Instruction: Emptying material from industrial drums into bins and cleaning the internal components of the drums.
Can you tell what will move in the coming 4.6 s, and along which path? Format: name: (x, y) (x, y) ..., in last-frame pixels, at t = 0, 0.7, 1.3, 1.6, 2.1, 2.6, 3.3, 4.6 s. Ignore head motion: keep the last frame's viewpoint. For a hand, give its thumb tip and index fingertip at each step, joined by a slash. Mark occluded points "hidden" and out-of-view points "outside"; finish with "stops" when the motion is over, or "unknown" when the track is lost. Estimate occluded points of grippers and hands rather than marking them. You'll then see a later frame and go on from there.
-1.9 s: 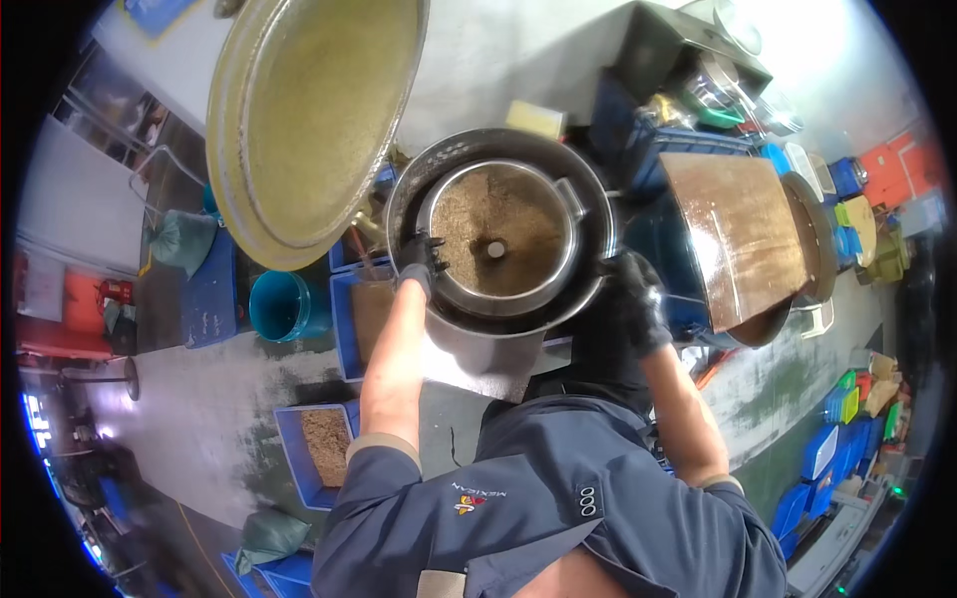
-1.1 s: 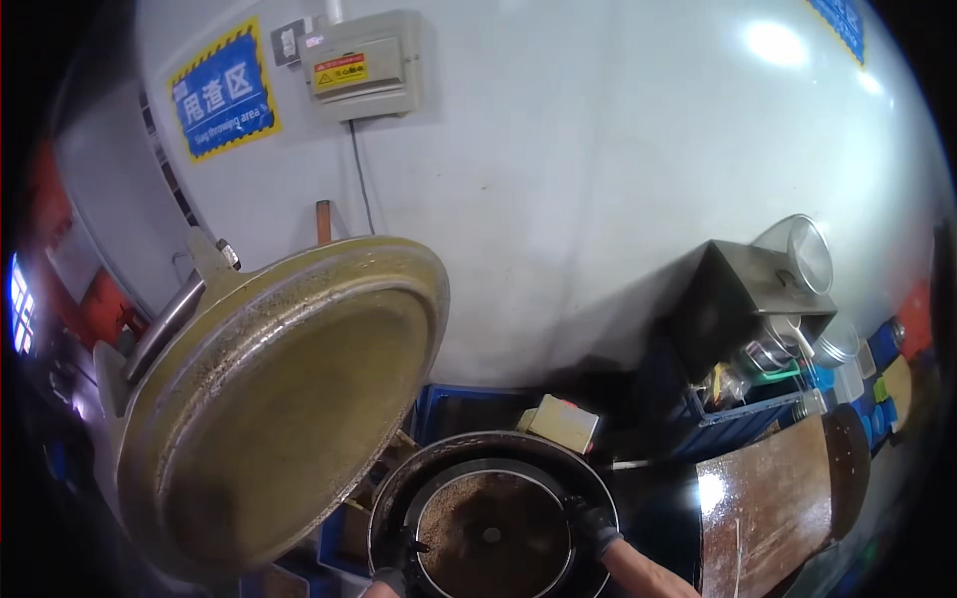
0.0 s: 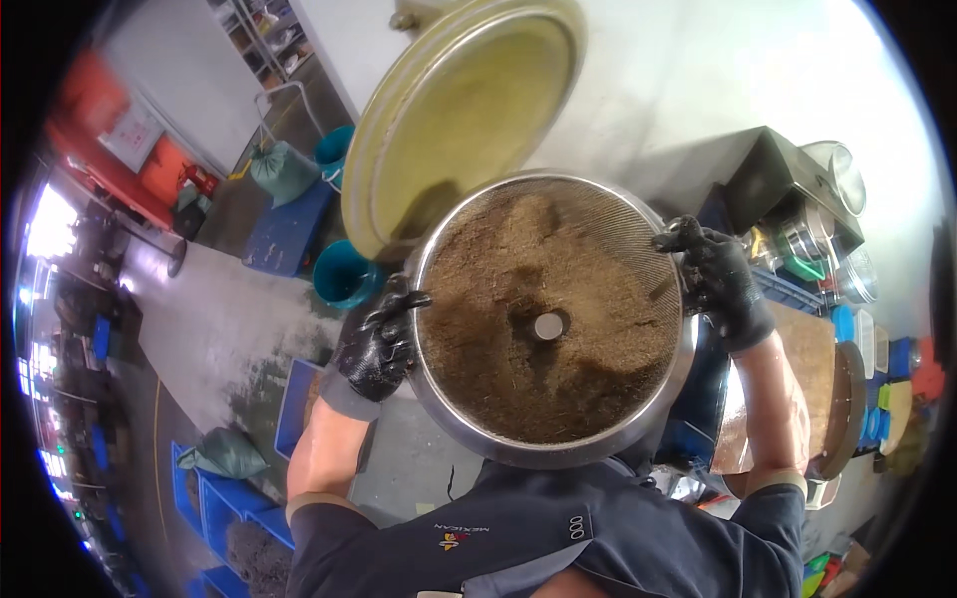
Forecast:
perforated steel drum basket: (549, 320) (553, 321) (550, 306) (544, 308) (412, 412) (371, 458) (370, 455) (316, 434)
left hand: (390, 286)/(412, 289) (408, 295)/(428, 295) (398, 283)/(418, 279) (363, 355)/(376, 343) (275, 445)/(285, 445) (300, 472)/(302, 473) (318, 463)/(320, 464) (291, 429)/(290, 420)
right hand: (689, 236)/(672, 247) (676, 313)/(662, 303) (626, 332)/(605, 328) (663, 315)/(642, 315) (558, 370)/(543, 369) (460, 431)/(461, 430) (423, 428)/(431, 440) (323, 429)/(327, 430)

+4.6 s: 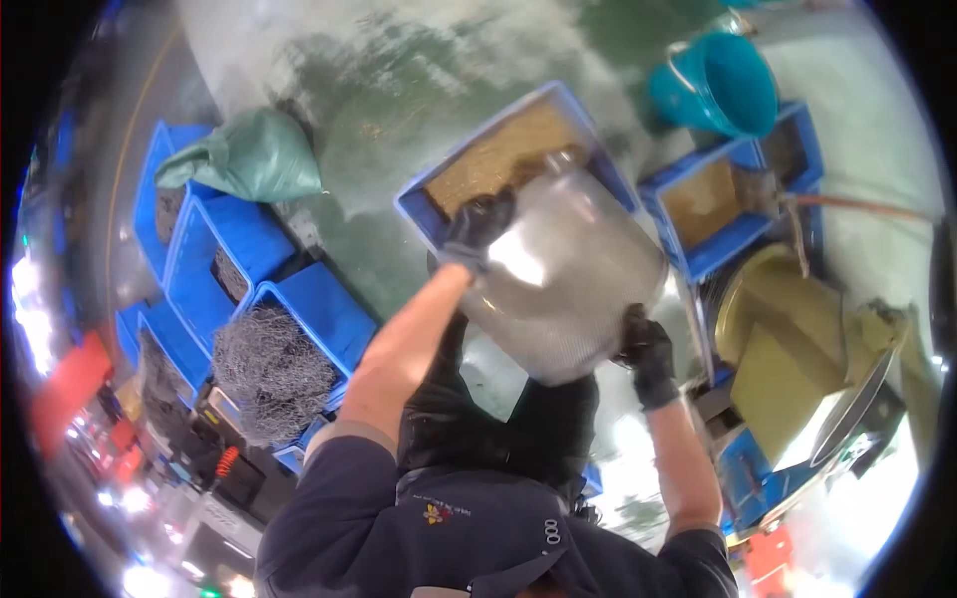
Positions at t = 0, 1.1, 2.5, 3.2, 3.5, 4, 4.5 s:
perforated steel drum basket: (565, 272) (518, 253) (553, 226) (552, 237) (561, 238) (547, 240) (572, 232)
left hand: (491, 213)/(499, 197) (440, 180)/(440, 176) (449, 234)/(466, 229) (454, 244)/(462, 237) (451, 238)/(468, 232) (458, 225)/(463, 215) (483, 223)/(490, 213)
right hand: (637, 317)/(628, 310) (596, 289)/(599, 285) (681, 197)/(688, 195) (687, 228)/(705, 215) (697, 240)/(712, 226) (693, 253)/(688, 237) (713, 236)/(710, 222)

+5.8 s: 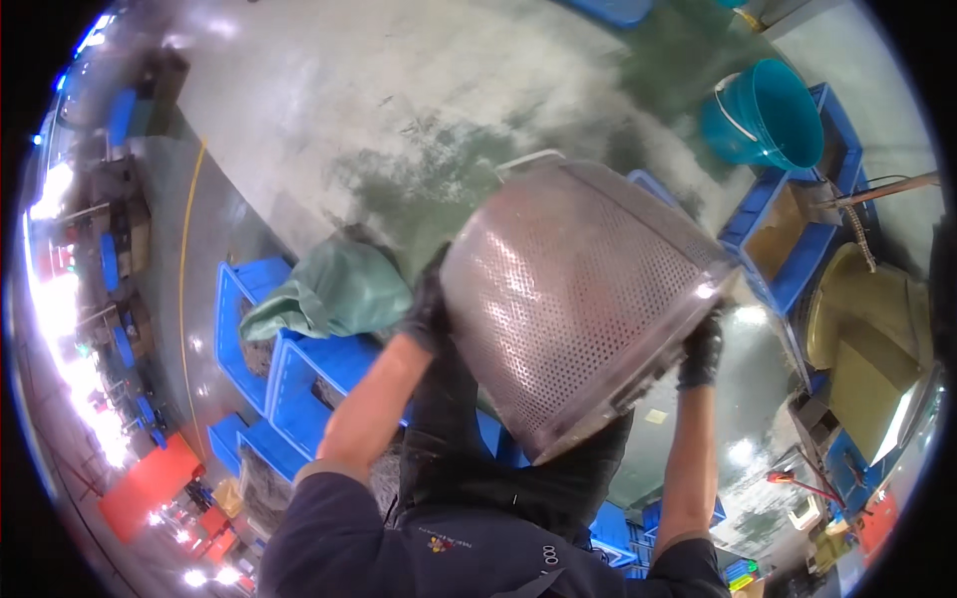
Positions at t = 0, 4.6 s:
perforated steel drum basket: (576, 299) (647, 389)
left hand: (444, 249)/(469, 244) (551, 379)/(571, 368)
right hand: (719, 307)/(698, 297) (735, 448)/(727, 435)

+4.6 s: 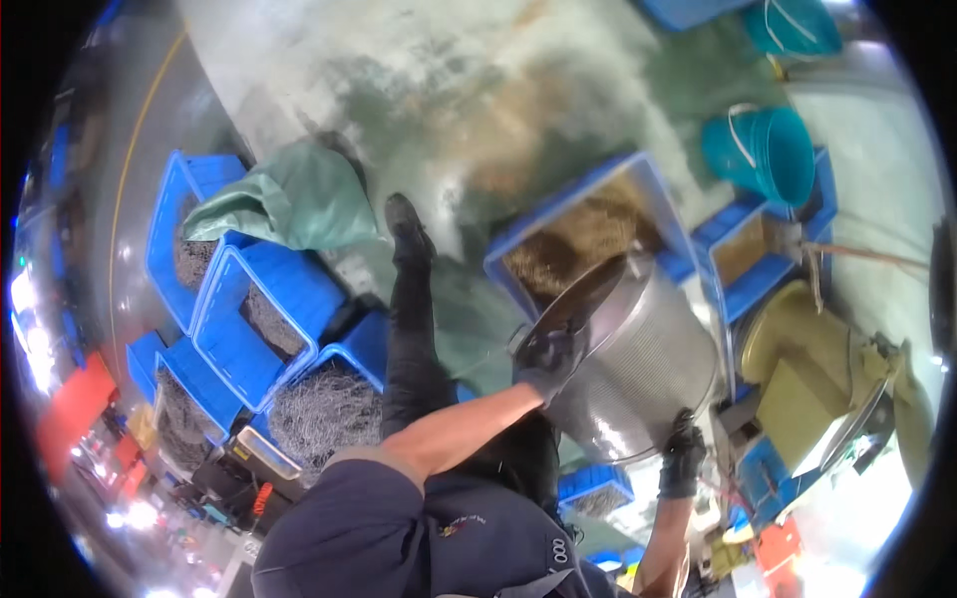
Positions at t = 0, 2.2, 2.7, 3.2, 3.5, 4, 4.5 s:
perforated steel drum basket: (625, 356) (393, 52) (446, 43) (423, 122) (531, 286) (634, 364) (637, 368)
left hand: (538, 329)/(561, 322) (336, 69)/(335, 74) (363, 41)/(374, 53) (360, 157)/(364, 127) (473, 283)/(501, 260) (582, 384)/(614, 382) (597, 332)/(623, 325)
right hand: (691, 427)/(684, 415) outside/(445, 8) outside/(490, 6) (564, 142)/(574, 134) (667, 370)/(659, 358) (684, 483)/(691, 469) (675, 431)/(669, 422)

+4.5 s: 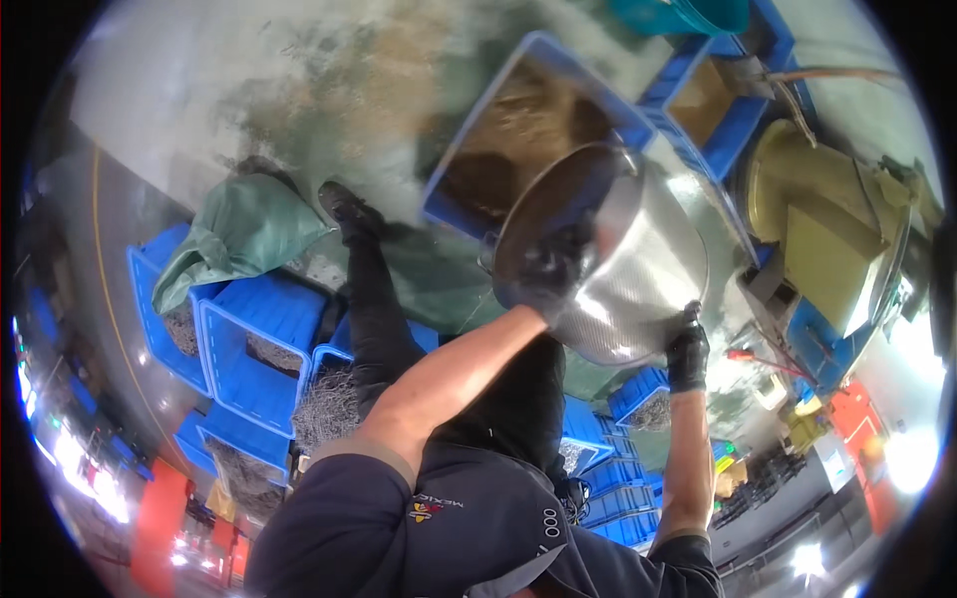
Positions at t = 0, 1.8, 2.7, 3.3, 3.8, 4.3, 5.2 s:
perforated steel drum basket: (601, 254) (630, 256) (626, 257) (614, 250) (624, 248) (607, 246) (659, 280)
left hand: (527, 232)/(554, 211) (549, 259)/(550, 261) (623, 180)/(636, 175) (612, 183)/(618, 174) (631, 179)/(634, 174) (559, 235)/(561, 235) (645, 226)/(649, 220)
right hand: (681, 311)/(673, 303) (749, 313)/(735, 289) (751, 321)/(742, 287) (721, 287)/(727, 278) (739, 300)/(735, 278) (716, 282)/(731, 264) (722, 346)/(738, 329)

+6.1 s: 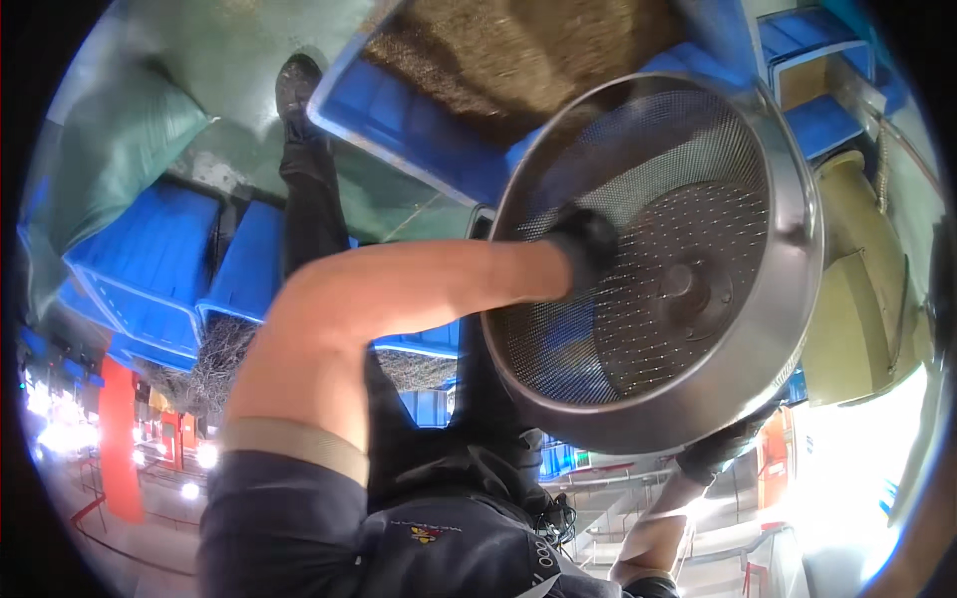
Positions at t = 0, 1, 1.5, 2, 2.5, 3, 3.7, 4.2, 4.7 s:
perforated steel drum basket: (658, 265) (651, 248) (648, 242) (649, 248) (639, 242) (641, 246) (636, 241) (641, 239) (645, 247)
left hand: (591, 252)/(587, 249) (564, 128)/(572, 127) (546, 146)/(570, 146) (564, 171)/(568, 168) (660, 145)/(662, 128) (648, 162)/(650, 150) (558, 154)/(570, 158) (572, 161)/(575, 158) (547, 186)/(570, 187)

